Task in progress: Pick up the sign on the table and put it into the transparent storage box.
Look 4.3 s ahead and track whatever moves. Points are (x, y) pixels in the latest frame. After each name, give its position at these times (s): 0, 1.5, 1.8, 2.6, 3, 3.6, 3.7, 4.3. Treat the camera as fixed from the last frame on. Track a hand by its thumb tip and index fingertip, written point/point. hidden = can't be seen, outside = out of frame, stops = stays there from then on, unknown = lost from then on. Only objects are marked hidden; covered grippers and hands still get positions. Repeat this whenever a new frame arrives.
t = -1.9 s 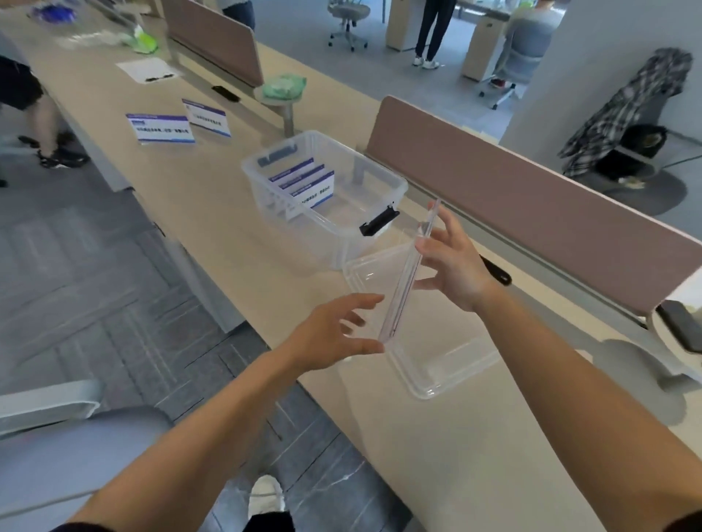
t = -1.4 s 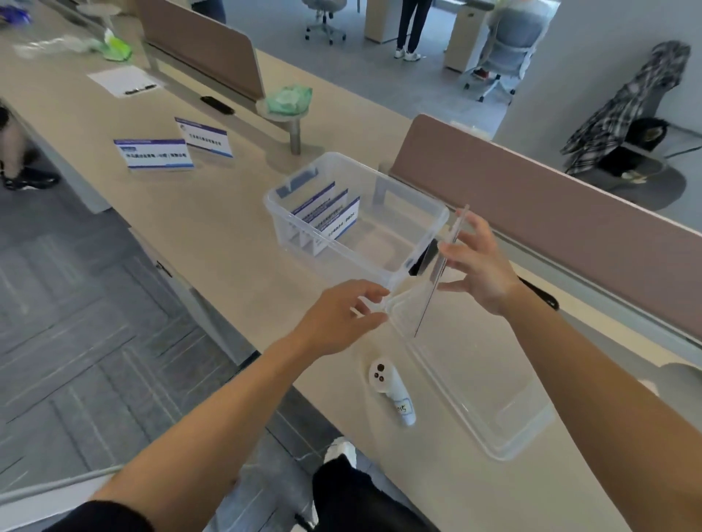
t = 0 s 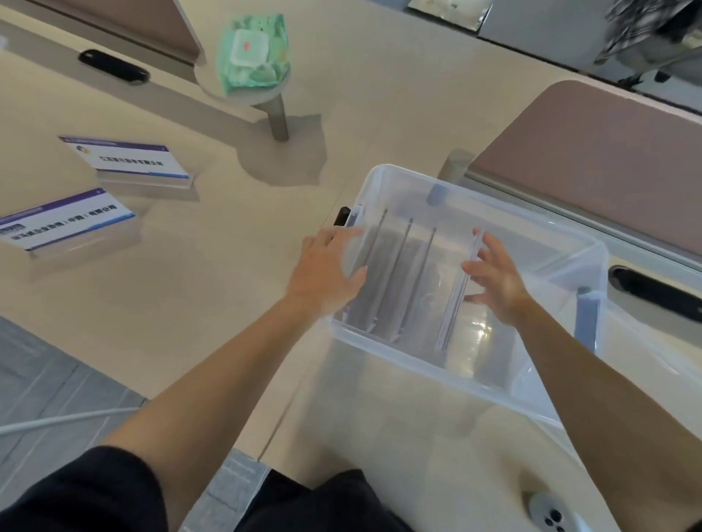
acrylic sign with purple and white card: (458, 294) (440, 294) (440, 295) (440, 295) (440, 294) (435, 291) stops
left hand: (362, 266)/(359, 228) (361, 256)/(358, 229) (360, 253)/(358, 228) (360, 254)/(358, 228) (361, 256)/(358, 229) (270, 285)/(270, 272) (231, 296)/(234, 288) outside
right hand: (458, 265)/(468, 233) (438, 278)/(455, 243) (438, 281)/(454, 245) (438, 281)/(455, 243) (438, 281)/(455, 244) (367, 266)/(368, 272) (317, 277)/(322, 284) (95, 265)/(117, 267)

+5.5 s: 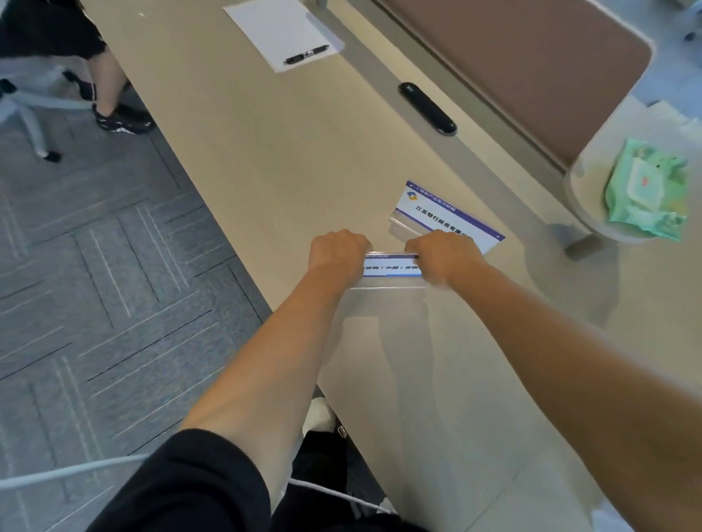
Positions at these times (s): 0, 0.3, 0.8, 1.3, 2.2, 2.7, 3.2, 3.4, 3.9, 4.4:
acrylic sign with long text line: (391, 267) (479, 294) outside outside outside outside outside outside outside outside
left hand: (347, 261)/(364, 253) (430, 300)/(441, 299) outside outside outside outside outside outside outside outside
right hand: (428, 258)/(413, 256) (510, 274)/(500, 269) outside outside unknown

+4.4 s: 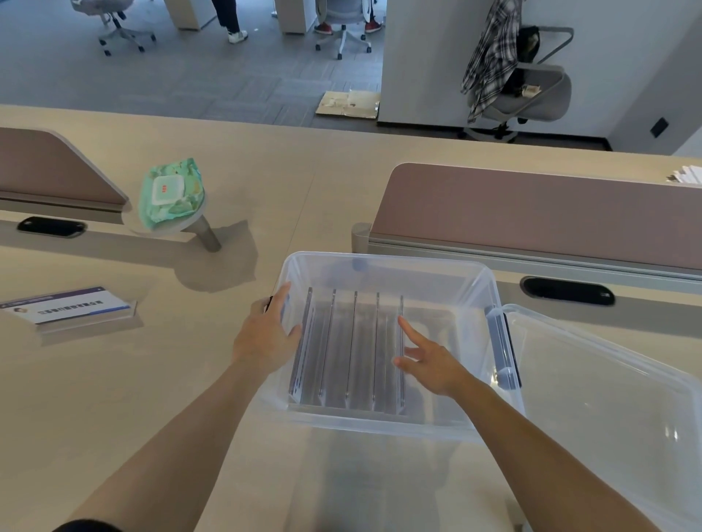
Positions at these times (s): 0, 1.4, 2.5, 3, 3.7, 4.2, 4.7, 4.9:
acrylic sign with round logo: (66, 306) (66, 306) (98, 306) (152, 259) (404, 286) (454, 297) (458, 334) (445, 345)
left hand: (298, 323)/(285, 281) (93, 345)/(92, 342) (65, 309)/(71, 304) (134, 281)/(136, 281) (377, 383)/(376, 285) (415, 373)/(413, 297) (311, 340)/(297, 308) (302, 338)/(285, 304)
right hand: (390, 356)/(396, 315) (168, 308)/(180, 308) (122, 283)/(120, 281) (142, 226)/(191, 195) (411, 207)/(402, 211) (466, 233)/(454, 224) (439, 287)/(444, 265) (424, 308)/(439, 285)

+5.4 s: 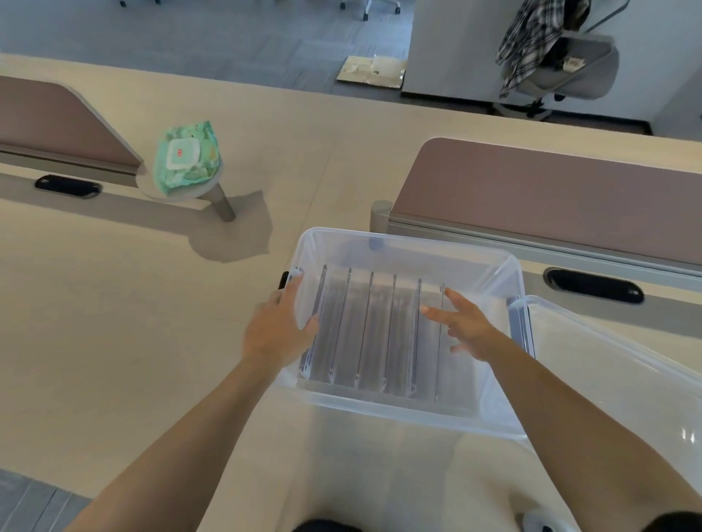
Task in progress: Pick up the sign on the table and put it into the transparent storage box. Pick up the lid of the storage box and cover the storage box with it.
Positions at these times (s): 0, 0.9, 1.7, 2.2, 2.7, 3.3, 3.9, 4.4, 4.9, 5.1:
transparent storage box lid: (620, 395) (620, 395) (620, 395) (620, 395) (620, 395) (620, 395) (620, 416) (652, 413) outside outside
left hand: (313, 314)/(296, 272) (311, 313)/(297, 273) (310, 313)/(297, 273) (312, 315)/(297, 274) (377, 333)/(374, 304) (672, 426)/(648, 373) (556, 374)/(521, 332) (580, 345)/(529, 327) outside/(661, 310) outside
right hand: (420, 307)/(440, 290) (433, 360)/(439, 313) (434, 350)/(440, 308) (435, 339)/(447, 308) (516, 382)/(517, 385) outside outside outside outside outside

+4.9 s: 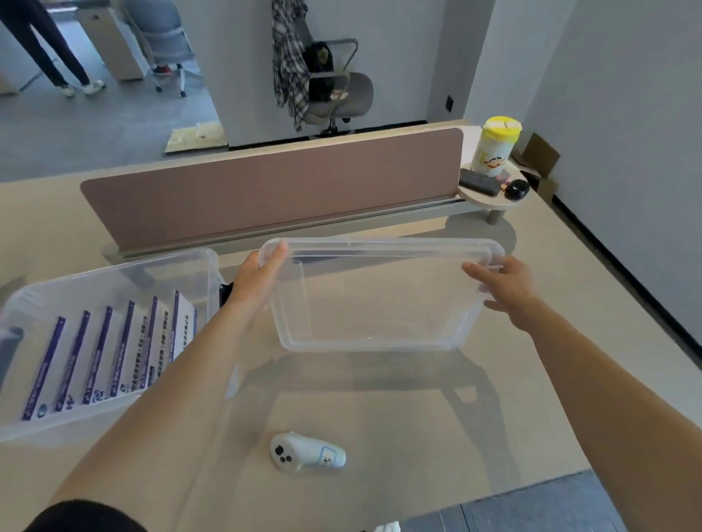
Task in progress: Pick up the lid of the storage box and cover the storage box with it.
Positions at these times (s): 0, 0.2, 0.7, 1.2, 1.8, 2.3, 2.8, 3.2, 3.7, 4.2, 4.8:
transparent storage box lid: (376, 294) (386, 304) (322, 301) (137, 287) outside (13, 346) (38, 353) (47, 355) (37, 357) (92, 339) (90, 339)
left hand: (284, 238)/(272, 248) (279, 250)/(279, 255) (217, 262)/(215, 274) (47, 295)/(43, 293) outside outside outside outside outside (72, 337)/(74, 308) (61, 336)/(59, 307)
right hand: (461, 263)/(474, 269) (478, 262)/(484, 267) (442, 266)/(450, 270) (290, 281)/(313, 282) (171, 319)/(168, 317) (162, 354)/(163, 338) (177, 385)/(187, 369) (182, 389)/(191, 375) (170, 393)/(189, 374) (123, 322)/(136, 292) (122, 320)/(138, 289)

